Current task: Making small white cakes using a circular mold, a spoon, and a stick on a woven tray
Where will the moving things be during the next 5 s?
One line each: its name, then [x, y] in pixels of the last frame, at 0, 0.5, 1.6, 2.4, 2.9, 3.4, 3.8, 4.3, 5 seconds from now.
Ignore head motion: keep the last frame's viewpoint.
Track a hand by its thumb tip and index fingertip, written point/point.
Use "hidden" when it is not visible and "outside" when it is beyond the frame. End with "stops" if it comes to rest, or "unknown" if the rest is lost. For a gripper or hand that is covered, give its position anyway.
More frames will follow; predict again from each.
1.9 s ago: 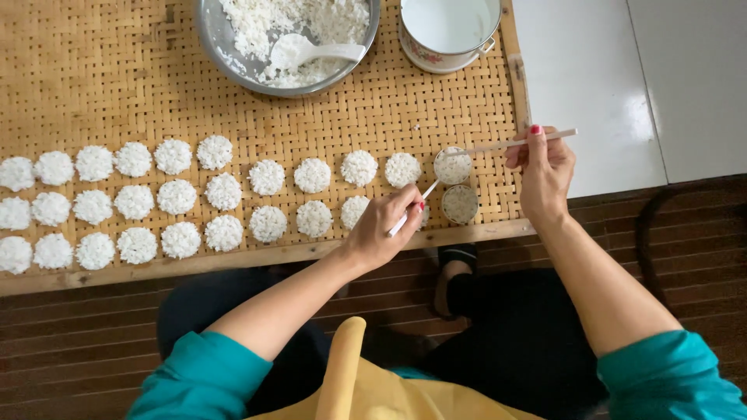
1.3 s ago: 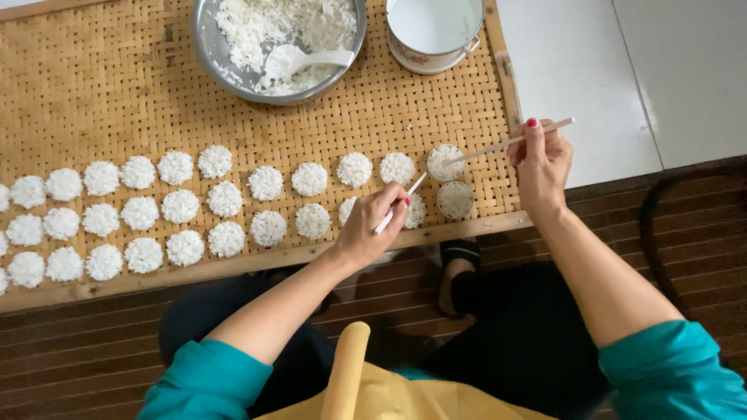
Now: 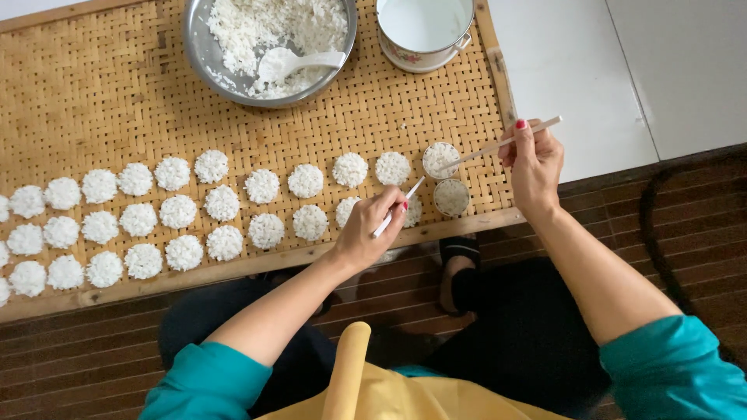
white chopstick: [497, 145] [497, 146] [514, 136] [500, 135] [494, 135] [496, 140] [407, 180] [332, 162] [336, 159]
white chopstick: [398, 207] [398, 207] [399, 206] [399, 206] [396, 203] [373, 184] [361, 189] [300, 167] [305, 163]
left hand: [403, 204]/[405, 209] [403, 205]/[406, 210] [403, 206]/[406, 208] [405, 204]/[408, 209] [401, 204]/[402, 208] [381, 185]/[390, 186] [370, 188]/[376, 177] [278, 164]/[307, 162] [283, 160]/[311, 160]
right hand: [523, 120]/[504, 137] [526, 123]/[507, 137] [539, 116]/[517, 131] [528, 117]/[507, 129] [519, 117]/[500, 131] [521, 119]/[506, 133] [445, 171]/[428, 168] [463, 200]/[476, 167] [449, 207]/[469, 168]

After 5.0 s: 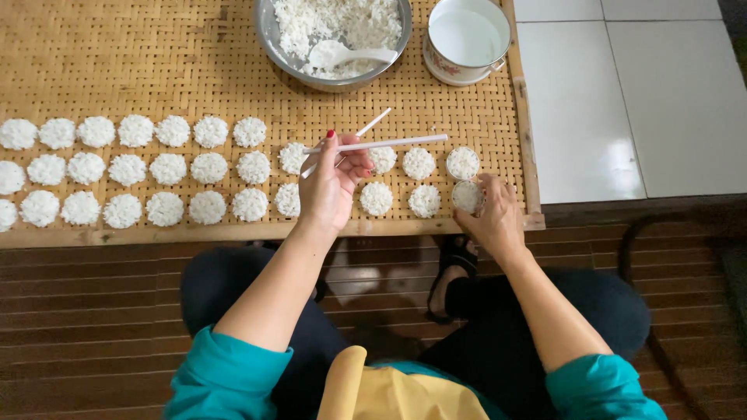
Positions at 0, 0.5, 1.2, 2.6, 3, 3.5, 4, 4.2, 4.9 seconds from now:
white chopstick: [376, 144] [378, 145] [378, 145] [375, 144] [373, 143] [248, 100] [208, 18] [204, 15] [200, 28]
white chopstick: [347, 142] [349, 143] [349, 143] [346, 142] [344, 140] [218, 98] [224, 11] [224, 15] [222, 29]
small circular ring mold: [468, 196] [467, 195] [467, 195] [504, 192] [492, 203] stops
white plastic spoon: [347, 55] [347, 55] [347, 55] [347, 55] [347, 55] [347, 55] [336, 49] [333, 37] [328, 13]
left hand: [328, 135]/[353, 140] [333, 135]/[355, 142] [333, 135]/[356, 141] [330, 135]/[352, 140] [327, 132]/[350, 138] [221, 99]/[249, 90] [260, 54]/[257, 54] [260, 47]/[254, 49] [259, 49]/[253, 56]
right hand: [458, 213]/[482, 179] [457, 208]/[482, 175] [456, 210]/[483, 172] [494, 205]/[514, 176] [498, 191]/[529, 156] [403, 86]/[396, 75] [367, 58]/[358, 40] [361, 47]/[361, 38] [367, 18]/[352, 5]

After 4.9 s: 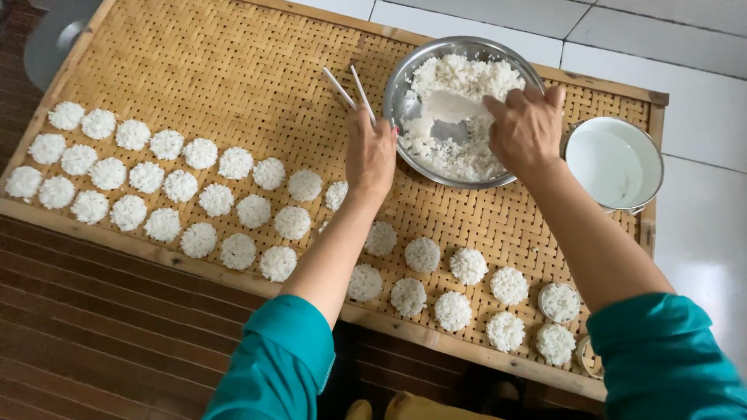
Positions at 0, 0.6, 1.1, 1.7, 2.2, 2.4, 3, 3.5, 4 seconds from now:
white chopstick: [347, 97] [349, 106] [353, 106] [352, 90] [448, 166] [480, 221] [570, 341] [592, 354] [587, 348]
white chopstick: [365, 102] [367, 108] [371, 110] [372, 96] [447, 169] [478, 223] [564, 330] [587, 344] [579, 336]
white plastic spoon: [467, 108] [452, 134] [454, 150] [473, 149] [525, 182] [573, 227] [673, 366] [683, 373] [686, 374]
left hand: [393, 126]/[383, 130] [393, 132]/[384, 129] [396, 134]/[387, 132] [395, 122]/[385, 121] [458, 183]/[468, 177] [495, 239]/[506, 233] [574, 344]/[585, 348] [597, 360]/[605, 360] [589, 352]/[600, 350]
right hand: [502, 121]/[490, 106] [487, 142]/[471, 131] [482, 164]/[477, 149] [498, 166]/[495, 151] [544, 201]/[540, 186] [590, 246]/[587, 230] [681, 394]/[686, 374] [689, 410]/[691, 376] [686, 417]/[690, 387]

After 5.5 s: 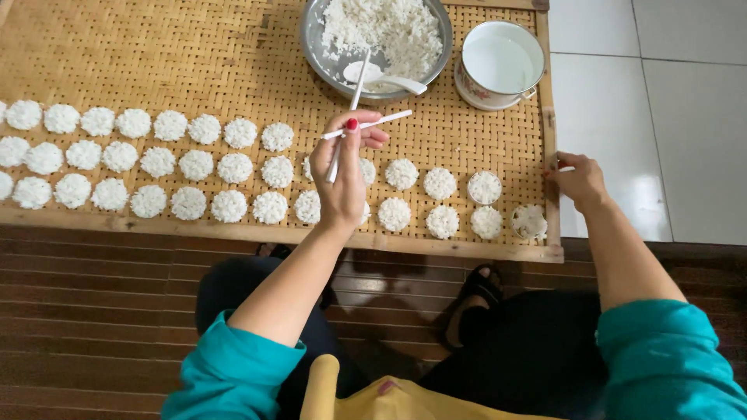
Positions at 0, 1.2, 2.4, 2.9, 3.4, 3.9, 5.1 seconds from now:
white chopstick: [368, 125] [467, 151] [580, 206] [580, 211] [558, 212] [562, 215] [572, 219]
white chopstick: [350, 114] [439, 142] [487, 213] [493, 218] [487, 219] [486, 220] [489, 227]
left hand: [354, 125]/[377, 116] [427, 148]/[453, 128] [490, 210]/[492, 214] [495, 217]/[498, 225] [491, 216]/[492, 229] [488, 217]/[491, 227] [496, 221]/[496, 234]
right hand: [545, 175]/[555, 157] [533, 176]/[536, 151] [623, 196]/[589, 202] [621, 199]/[586, 207] [592, 198]/[566, 210] [599, 201]/[570, 212] [600, 202]/[572, 217]

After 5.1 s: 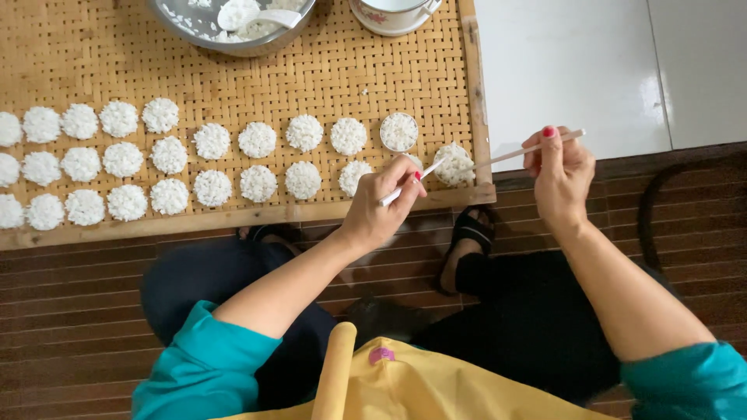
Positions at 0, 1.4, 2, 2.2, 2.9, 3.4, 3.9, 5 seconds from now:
white chopstick: [524, 150] [529, 144] [541, 143] [532, 149] [526, 144] [531, 147] [536, 148] [528, 152]
white chopstick: [413, 181] [446, 213] [439, 214] [444, 214] [435, 203] [430, 197] [425, 185] [427, 182]
left hand: [419, 173]/[423, 187] [451, 219]/[454, 211] [447, 216]/[452, 208] [448, 217]/[455, 209] [440, 202]/[442, 202] [437, 196]/[437, 197] [432, 187]/[432, 188] [434, 183]/[432, 185]
right hand: [552, 125]/[526, 148] [563, 113]/[535, 138] [576, 111]/[543, 137] [563, 114]/[534, 142] [556, 119]/[528, 142] [566, 118]/[535, 142] [574, 125]/[542, 143] [559, 131]/[534, 148]

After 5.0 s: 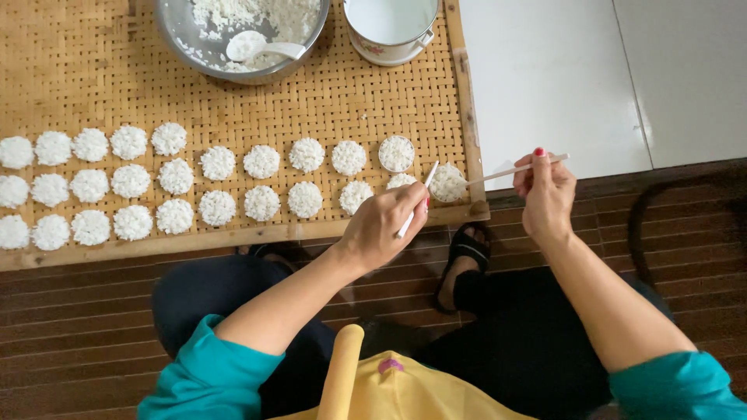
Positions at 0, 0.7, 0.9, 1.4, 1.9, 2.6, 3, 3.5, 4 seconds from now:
white chopstick: [515, 170] [511, 173] [500, 172] [502, 167] [505, 161] [507, 164] [512, 162] [499, 162] [514, 164]
right hand: [544, 151]/[520, 166] [538, 149]/[514, 166] [527, 151]/[505, 167] [543, 147]/[519, 160] [541, 142]/[517, 154] [549, 147]/[525, 156] [557, 142]/[531, 153] [536, 142]/[512, 152] [555, 145]/[529, 156]

